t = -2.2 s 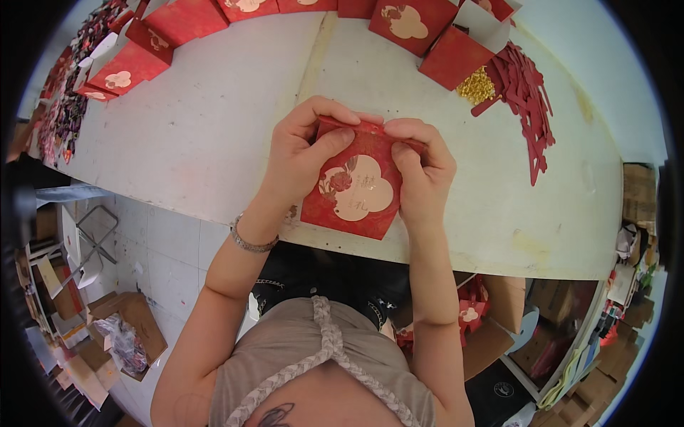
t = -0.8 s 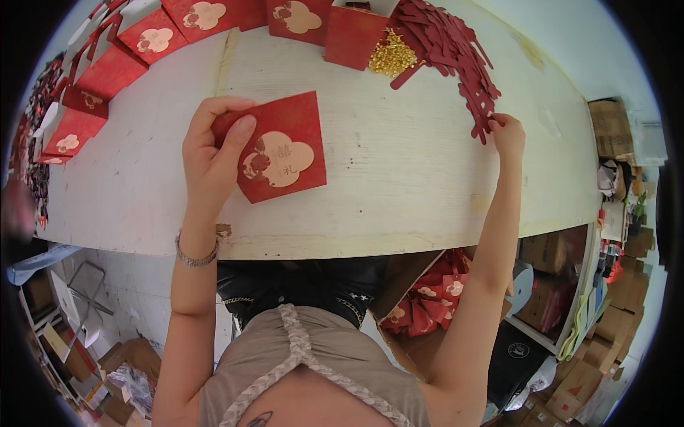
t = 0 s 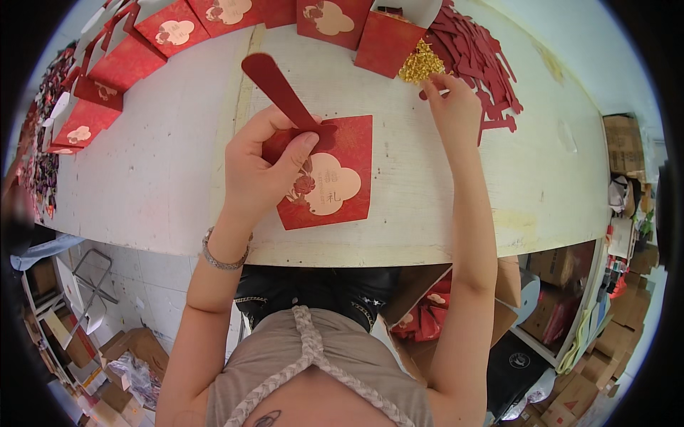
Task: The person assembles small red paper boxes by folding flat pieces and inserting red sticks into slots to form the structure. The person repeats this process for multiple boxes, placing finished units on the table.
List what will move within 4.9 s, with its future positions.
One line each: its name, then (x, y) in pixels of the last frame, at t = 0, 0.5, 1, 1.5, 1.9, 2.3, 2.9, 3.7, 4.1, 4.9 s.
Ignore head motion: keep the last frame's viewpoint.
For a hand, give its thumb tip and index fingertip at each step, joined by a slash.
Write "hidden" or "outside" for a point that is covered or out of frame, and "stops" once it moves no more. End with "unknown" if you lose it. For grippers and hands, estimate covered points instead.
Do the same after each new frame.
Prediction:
red paper gift box: (324, 174) (324, 176) (318, 186) (342, 166) (318, 167) (302, 178) (319, 165) (319, 168) (334, 184) hidden
red paper gift box: (99, 92) (99, 92) (99, 92) (99, 92) (99, 92) (99, 92) (99, 92) (99, 92) (99, 92) (98, 113)
dark red handle strip: (284, 96) (294, 92) (316, 129) (323, 242) (339, 157) (317, 128) (296, 189) (304, 197) (312, 188) hidden
left hand: (308, 136)/(309, 126) (306, 145)/(297, 129) (311, 158)/(304, 146) (326, 199)/(314, 183) (322, 197)/(314, 181) (276, 143)/(313, 110) (285, 177)/(297, 171) (308, 199)/(304, 184) (303, 197)/(305, 175) (97, 106)/(82, 102)
right hand: (425, 81)/(430, 79) (415, 106)/(418, 96) (334, 172)/(331, 162) (337, 200)/(338, 190) (332, 198)/(338, 181) (330, 198)/(335, 185) (334, 207)/(333, 192) (327, 203)/(328, 187) (332, 196)/(334, 180) (508, 275)/(507, 255)

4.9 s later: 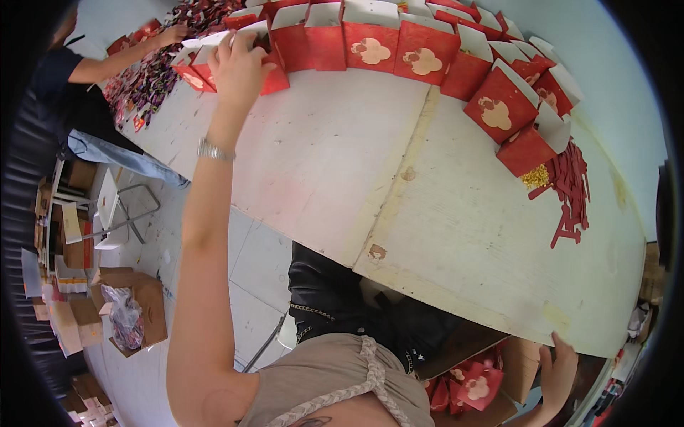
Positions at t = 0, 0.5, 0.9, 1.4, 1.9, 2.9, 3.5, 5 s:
red paper gift box: (265, 70) (429, 197) (440, 232) (447, 239) (443, 246) (465, 220) (471, 220) (477, 231)
dark red handle strip: (558, 232) (558, 232) (558, 232) (558, 232) (558, 232) (554, 229) (565, 219) (481, 261)
left hand: (271, 63)/(260, 50) (443, 219)/(420, 147) (429, 219)/(420, 206) (449, 203)/(450, 185) (445, 201)/(455, 197) (468, 192)/(469, 184) (477, 191)/(479, 183) (479, 214)/(487, 210)
right hand: (544, 350)/(548, 335) (422, 235)/(458, 221) (455, 244)/(469, 237) (478, 222)/(484, 203) (485, 226)/(477, 222) (561, 224)/(557, 214) (546, 218)/(549, 214) (482, 237)/(495, 232)

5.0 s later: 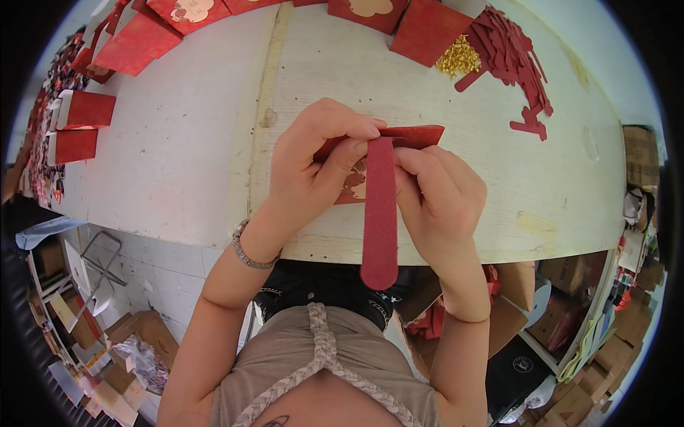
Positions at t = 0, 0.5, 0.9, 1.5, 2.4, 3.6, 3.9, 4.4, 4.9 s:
red paper gift box: (372, 162) (382, 160) (392, 155) (346, 159) (366, 154) (367, 151) (368, 151) (365, 152) (362, 157)
dark red handle strip: (379, 211) (383, 222) (410, 248) (377, 134) (365, 167) (370, 167) (370, 167) (372, 194) (362, 182)
left hand: (362, 139)/(370, 130) (366, 169)/(367, 153) (376, 190)/(369, 173) (328, 105)/(359, 96) (326, 160)/(338, 145) (322, 150)/(337, 141) (326, 155)/(338, 143) (346, 211)/(359, 181) (341, 195)/(347, 169)
right hand: (380, 169)/(395, 159) (381, 181)/(401, 169) (383, 179)/(406, 159) (362, 189)/(388, 170) (368, 198)/(388, 177) (367, 200)/(388, 176) (366, 201)/(388, 176) (364, 209)/(383, 184) (359, 206)/(376, 174)

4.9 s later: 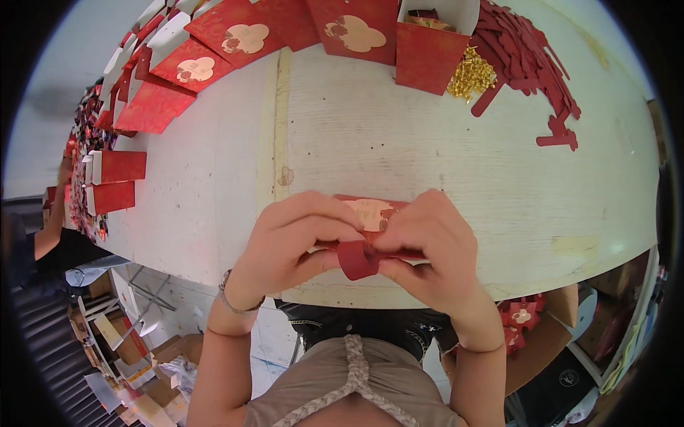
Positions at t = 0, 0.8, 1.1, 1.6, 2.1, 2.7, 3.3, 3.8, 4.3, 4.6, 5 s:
red paper gift box: (369, 220) (383, 256) (393, 256) hidden hidden hidden hidden hidden hidden hidden hidden
red paper gift box: (432, 49) (432, 49) (432, 49) (442, 78) (385, 228) (368, 239) (364, 260) (358, 260) (350, 258) (353, 192) (439, 99)
dark red handle strip: (357, 260) (374, 228) (392, 224) hidden hidden hidden hidden hidden hidden hidden hidden
left hand: (353, 257)/(354, 235) (357, 237)/(357, 231) (366, 237)/(381, 226) (451, 151)/(456, 126) (340, 296)/(324, 187) (338, 196)/(334, 189) (346, 206)/(354, 200) (342, 217)/(345, 210) (337, 199)/(343, 186) (404, 255)/(392, 188) outside
right hand: (370, 267)/(380, 240) (385, 245)/(397, 237) (400, 244)/(409, 237) (497, 290)/(534, 260) (399, 266)/(441, 231) (411, 207)/(414, 183) (414, 212)/(397, 213) (384, 232)/(370, 217) (378, 229)/(373, 205) (363, 239)/(383, 187) (222, 388)/(213, 390)

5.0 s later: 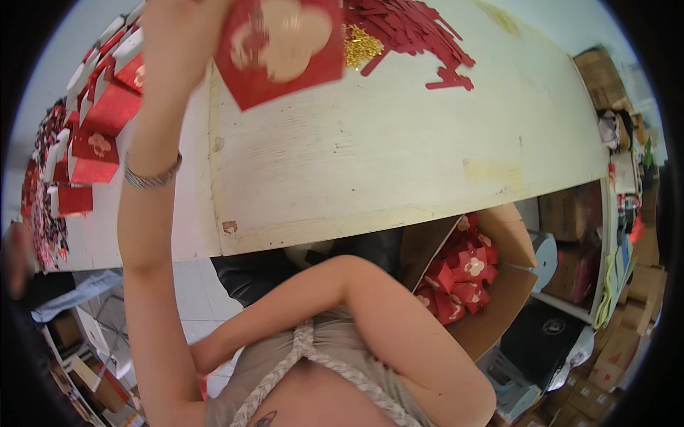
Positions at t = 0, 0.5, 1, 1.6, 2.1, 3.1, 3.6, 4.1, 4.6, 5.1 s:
red paper gift box: (283, 45) (372, 62) (270, 158) (263, 153) (264, 153) (261, 143) (258, 147) (262, 136) (249, 150) (246, 152)
dark red handle strip: (448, 84) (448, 84) (448, 84) (432, 95) (263, 135) (259, 100) (263, 108) (291, 191) (287, 83) (257, 109)
left hand: outside outside (242, 145)/(244, 138) (256, 134)/(254, 127) (255, 128)/(260, 121) (257, 137)/(246, 124) (258, 141)/(256, 124) (264, 152)/(259, 143) (256, 139)/(252, 122) (243, 113)/(258, 92)
right hand: (186, 377)/(179, 383) (185, 386)/(189, 397) (461, 84)/(454, 72) (456, 96)/(459, 97) (280, 113)/(273, 109) (313, 25)/(307, 24) (282, 159)/(276, 149) (278, 156)/(274, 142) (269, 148)/(279, 129) (259, 155)/(271, 138)

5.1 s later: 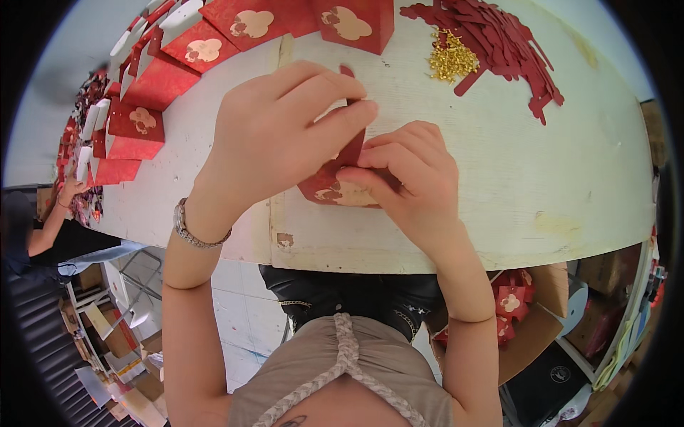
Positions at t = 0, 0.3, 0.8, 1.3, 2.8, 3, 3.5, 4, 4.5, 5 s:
red paper gift box: (337, 181) (332, 173) (353, 161) (352, 161) (355, 167) (352, 166) (352, 177) (356, 203) (363, 206) (371, 219)
dark red handle strip: (354, 123) (326, 166) (319, 191) (317, 193) (339, 202) (335, 198) (339, 193) (356, 183) (376, 170) (390, 188)
left hand: (336, 125)/(362, 105) (316, 151)/(327, 134) (308, 171)/(309, 151) (313, 179)/(320, 159) (335, 209)/(339, 190) (325, 202)/(332, 184) (337, 207)/(333, 185) (338, 200)/(341, 183) (348, 191)/(348, 178) (359, 214)/(353, 201)
right hand: (347, 178)/(367, 164) (343, 194)/(361, 177) (347, 209)/(360, 185) (345, 213)/(358, 185) (349, 216)/(360, 193) (348, 208)/(360, 194) (347, 208)/(358, 187) (352, 204)/(364, 195) (356, 187)/(353, 174) (381, 201)/(384, 197)

